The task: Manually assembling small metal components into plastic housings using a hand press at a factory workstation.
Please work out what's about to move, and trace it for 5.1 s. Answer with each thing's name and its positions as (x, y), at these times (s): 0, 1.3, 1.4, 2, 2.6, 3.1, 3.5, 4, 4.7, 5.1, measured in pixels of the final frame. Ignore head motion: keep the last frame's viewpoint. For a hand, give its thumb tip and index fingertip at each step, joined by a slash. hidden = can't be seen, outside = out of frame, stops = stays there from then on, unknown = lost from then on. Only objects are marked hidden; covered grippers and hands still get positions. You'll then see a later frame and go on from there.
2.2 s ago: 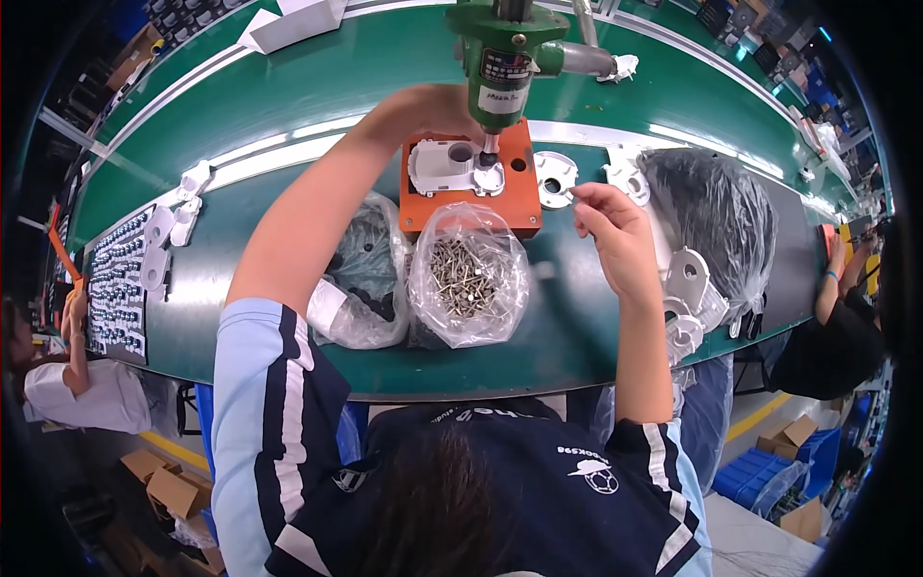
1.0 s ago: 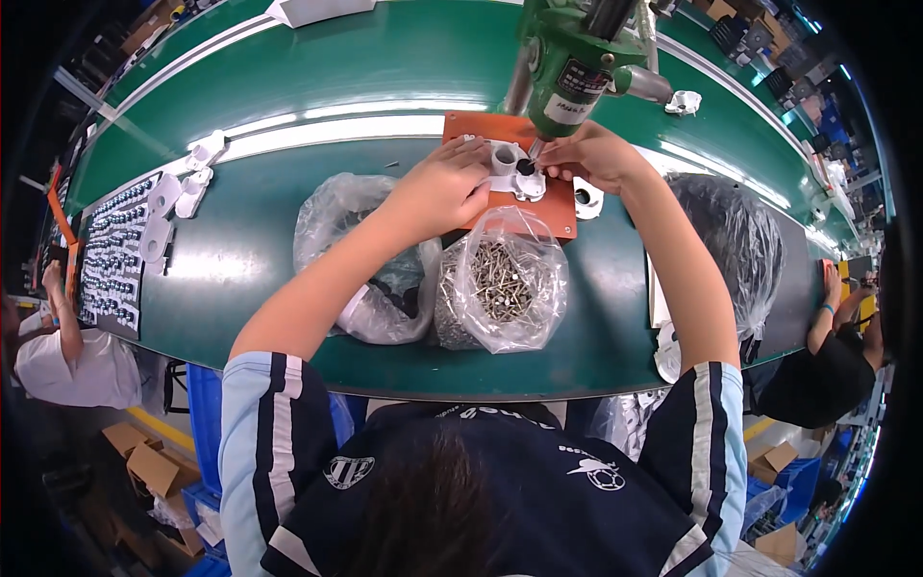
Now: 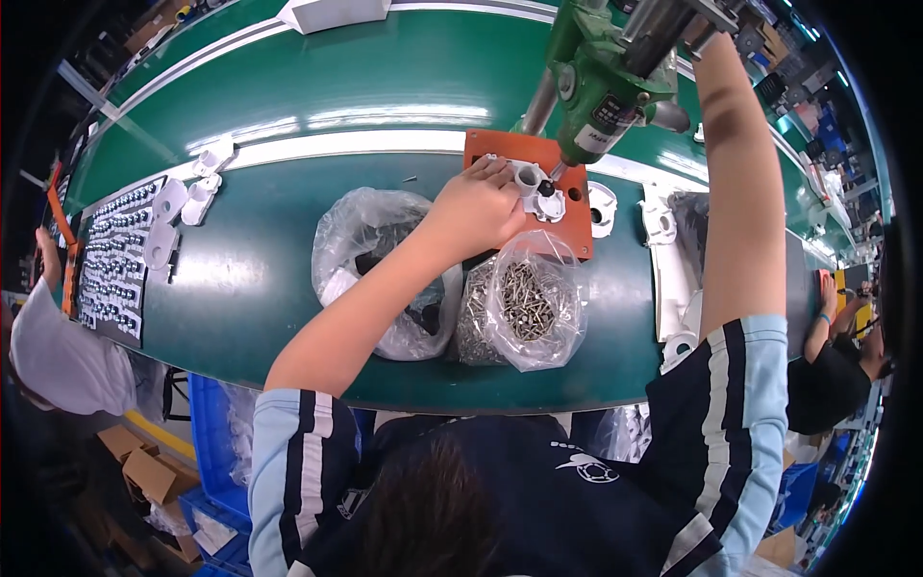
white plastic housing assembly: (528, 189) (433, 51) (703, 101) stops
white plastic housing with socket: (162, 247) (162, 247) (162, 247) (207, 228) (425, 323) (489, 187) (456, 191) (519, 178) (521, 188) (521, 188)
white plastic plate with hole: (658, 219) (659, 205) (657, 205) (711, 203) (488, 327) (510, 190) (466, 184) (525, 188) (522, 196) (522, 196)
metal press lever with red knob: (695, 36) hidden hidden hidden hidden (677, 62) stops
left hand: (514, 202)/(507, 189) (435, 98)/(419, 69) (403, 103)/(388, 73) (177, 229)/(180, 218) (440, 266)/(443, 241) (397, 257)/(419, 206) (420, 202)/(421, 186) (507, 200)/(503, 192) (370, 266)/(371, 250) (389, 247)/(373, 244)
right hand: (688, 27)/(684, 11) (639, 213)/(654, 206) (636, 212)/(651, 205) (701, 229)/(722, 187) (502, 393)/(491, 351) (484, 276)/(529, 221) (493, 287)/(508, 253) (512, 314)/(517, 296) (519, 293)/(524, 285) (545, 300)/(552, 286)

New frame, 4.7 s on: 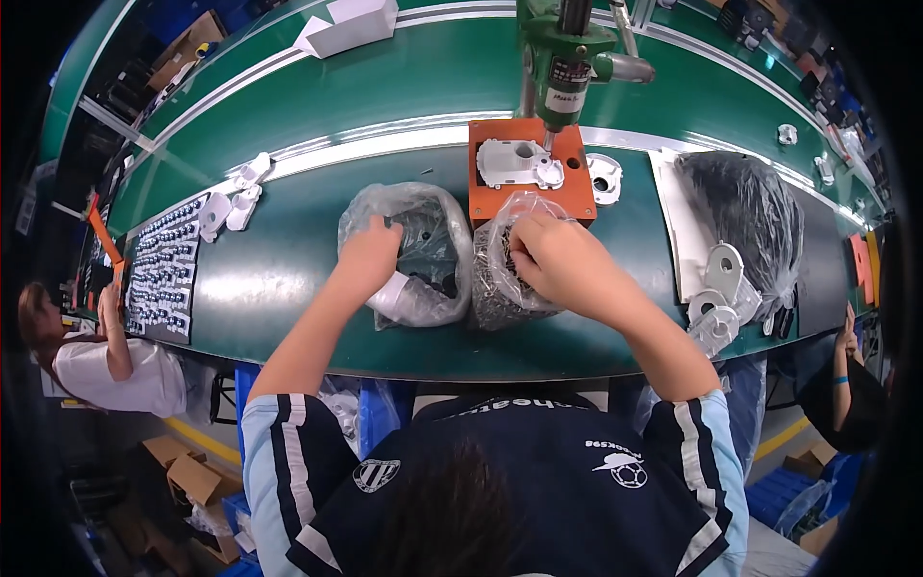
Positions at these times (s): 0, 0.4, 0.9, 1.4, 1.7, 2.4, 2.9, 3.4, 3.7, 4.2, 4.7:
metal press lever with red knob: (623, 23) (623, 23) (623, 23) (623, 23) (623, 23) (623, 23) (623, 23) (623, 23) (652, 16) (663, 154) (614, 21)
small black round cap: hidden (408, 226) (500, 132) (545, 159) (543, 159) stops
small metal pin: hidden (531, 246) (589, 206) (578, 159) (566, 153) (552, 155) (547, 154) (547, 158) (556, 157) hidden hidden
left hand: (395, 252)/(396, 238) (407, 229)/(393, 227) (501, 132)/(497, 131) (539, 150)/(528, 139) (537, 153)/(528, 143) (490, 184)/(502, 161) (497, 197)/(502, 177) (501, 199)/(502, 182) (509, 200)/(508, 183) (498, 198)/(495, 183) (527, 168)/(526, 123)
right hand: (522, 253)/(526, 246) (541, 253)/(546, 240) (599, 212)/(594, 206) (589, 160)/(587, 159) (572, 153)/(569, 155) (552, 155)/(550, 145) (549, 149)/(548, 143) (551, 160)/(557, 149) outside (603, 263)/(634, 244) outside

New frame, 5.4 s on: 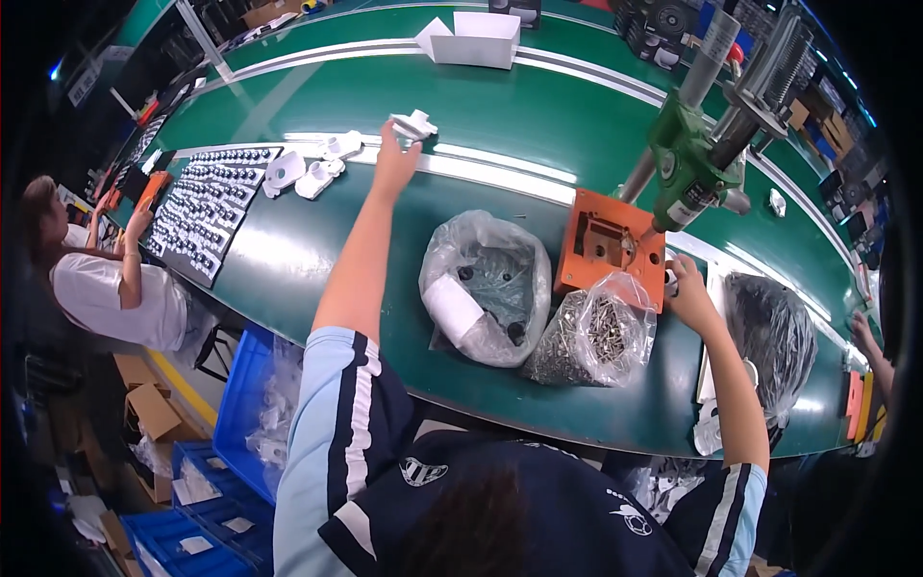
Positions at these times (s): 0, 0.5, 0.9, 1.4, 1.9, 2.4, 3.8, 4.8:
white plastic housing with socket: (319, 177) (348, 181) (565, 243) (630, 304) (612, 344) (613, 329) (618, 240) (611, 244)
white plastic plate with hole: (671, 278) (683, 292) (692, 300) (653, 318) (635, 349) (636, 339) (622, 249) (610, 251)
left hand: (417, 145)/(393, 122) (349, 183)/(340, 171) (521, 249)/(529, 231) (601, 316)/(631, 312) (581, 359)/(610, 363) (581, 347)/(607, 346) (603, 255)/(610, 248) (462, 266)/(471, 253)
right hand: (658, 300)/(665, 267) (672, 310)/(683, 298) (700, 293)/(678, 274) (666, 293)/(638, 273) (652, 309)/(600, 273) (649, 314)/(608, 269) (593, 341)/(597, 331) (617, 329)/(607, 313)

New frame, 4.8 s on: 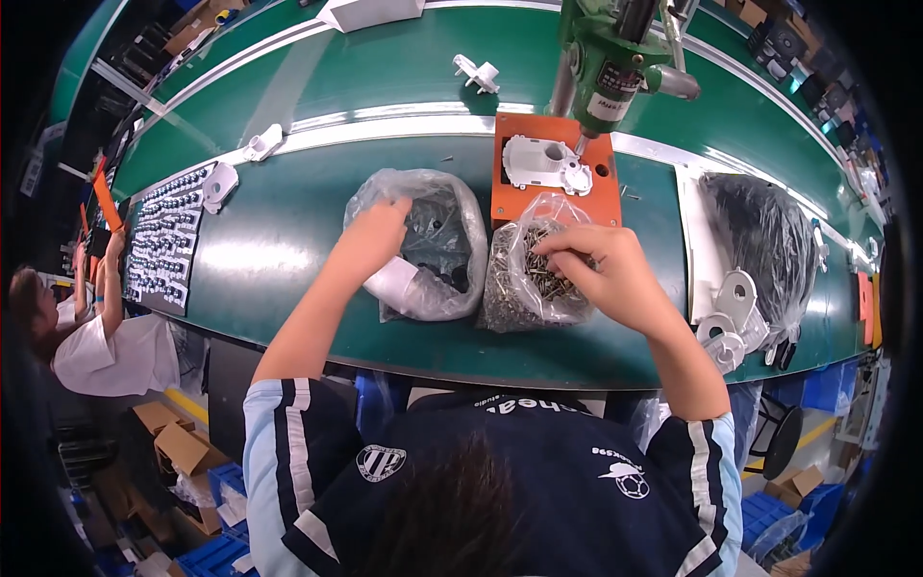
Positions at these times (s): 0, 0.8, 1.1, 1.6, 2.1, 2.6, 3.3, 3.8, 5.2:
white plastic plate with hole: (544, 172) (544, 172) (544, 172) (544, 172) (544, 172) (544, 172) (556, 174) (551, 171) (562, 168)
small black round cap: hidden (438, 223) (452, 180) (565, 120) (570, 162) stops
small metal pin: (535, 252) (550, 255) (563, 256) (639, 212) (630, 186) (585, 159) (579, 160) stops
left hand: (396, 225)/(402, 210) (431, 229)/(434, 219) (450, 169)/(448, 169) (563, 105)/(553, 110) (567, 154)/(561, 139) (538, 134)/(543, 123) (537, 175)/(540, 150) (535, 196)/(535, 170) (565, 166)/(563, 128)
right hand: (563, 258)/(547, 241) (558, 261)/(559, 253) (567, 263)/(566, 251) (642, 216)/(641, 205) (635, 188)/(633, 183) (588, 155)/(582, 145) (579, 156)/(582, 152) (590, 141)/(600, 142) outside

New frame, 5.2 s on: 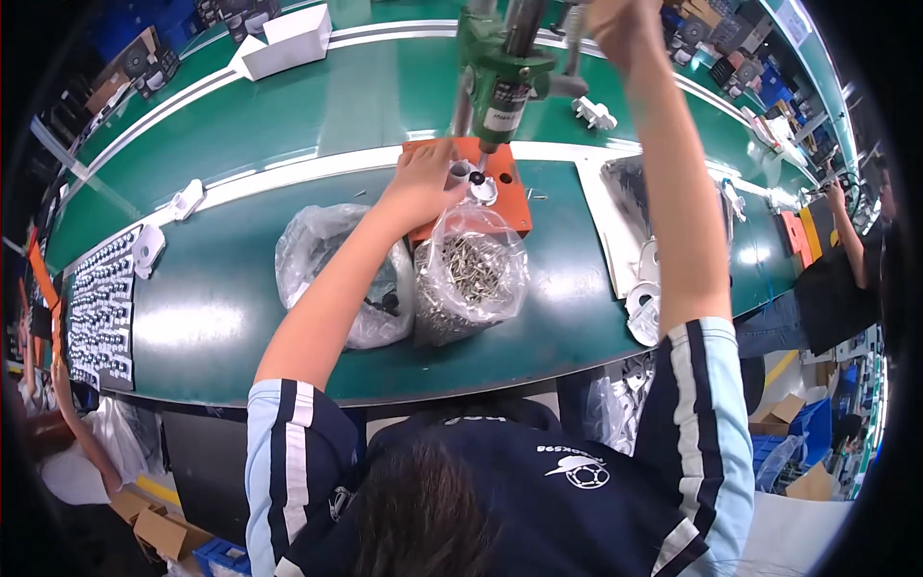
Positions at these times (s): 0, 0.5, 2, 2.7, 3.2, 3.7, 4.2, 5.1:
white plastic housing with socket: (461, 179) (467, 178) (372, 200) (355, 151) (405, 141) (564, 110) stops
white plastic plate with hole: (467, 188) (466, 186) (380, 205) (360, 158) (405, 147) (563, 112) stops
white plastic housing with socket: (186, 199) (186, 199) (186, 199) (186, 199) (186, 199) (186, 199) (204, 179) (394, 224)
white plastic plate with hole: (645, 320) (645, 320) (632, 310) (634, 296) (609, 307) (603, 296) (619, 292) (418, 214)
small black round cap: (476, 177) (466, 162) (374, 164) hidden hidden hidden hidden hidden
left hand: (469, 185)/(463, 150) (452, 179)/(451, 149) (369, 182)/(371, 155) (343, 161)/(326, 142) (319, 153)/(314, 143) (322, 128)/(308, 115) (203, 172)/(186, 173) (423, 262)/(407, 223)
right hand: outside (631, 249)/(632, 225) (628, 319)/(656, 288) (632, 298)/(665, 270) (594, 319)/(604, 275) (612, 296)/(606, 255) (646, 279)/(627, 245) (432, 258)/(420, 181)

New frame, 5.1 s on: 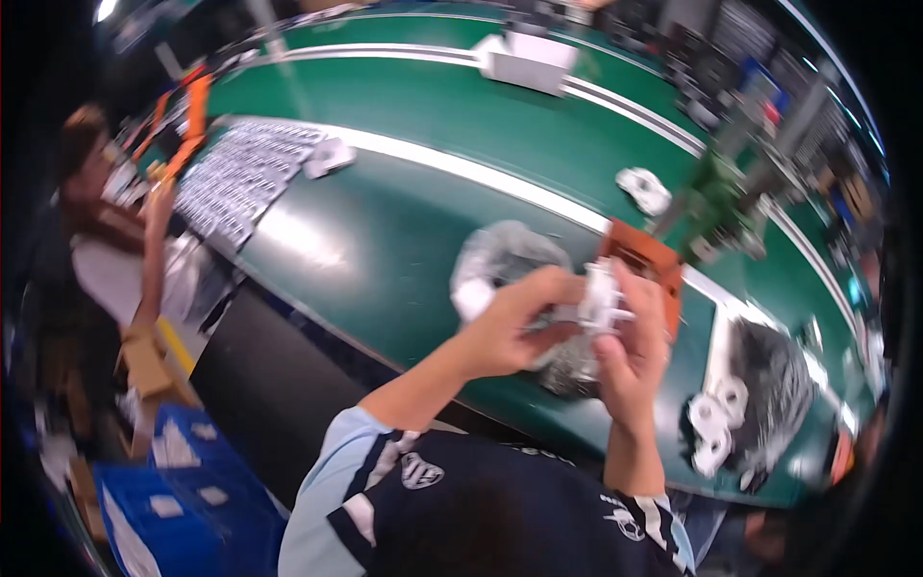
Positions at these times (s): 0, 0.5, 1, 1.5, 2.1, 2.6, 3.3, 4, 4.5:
white plastic housing with socket: (588, 297) (625, 302) (637, 301) (653, 267) (638, 276) (631, 285) (621, 281) stops
white plastic plate with hole: (606, 297) (633, 326) (637, 312) (651, 274) (636, 283) (628, 293) (619, 288) stops
left hand: (574, 329)/(583, 292) (577, 327)/(578, 287) (568, 315)/(566, 308) (618, 277)/(619, 268) (603, 294)/(615, 274) (592, 291)/(604, 279) (532, 261)/(540, 248) (475, 280)/(481, 267) (476, 276)/(470, 269)
right hand: (591, 334)/(612, 265) (588, 343)/(622, 277) (593, 345)/(657, 268) (598, 352)/(601, 338) (593, 360)/(597, 346) (578, 371)/(583, 362) stops

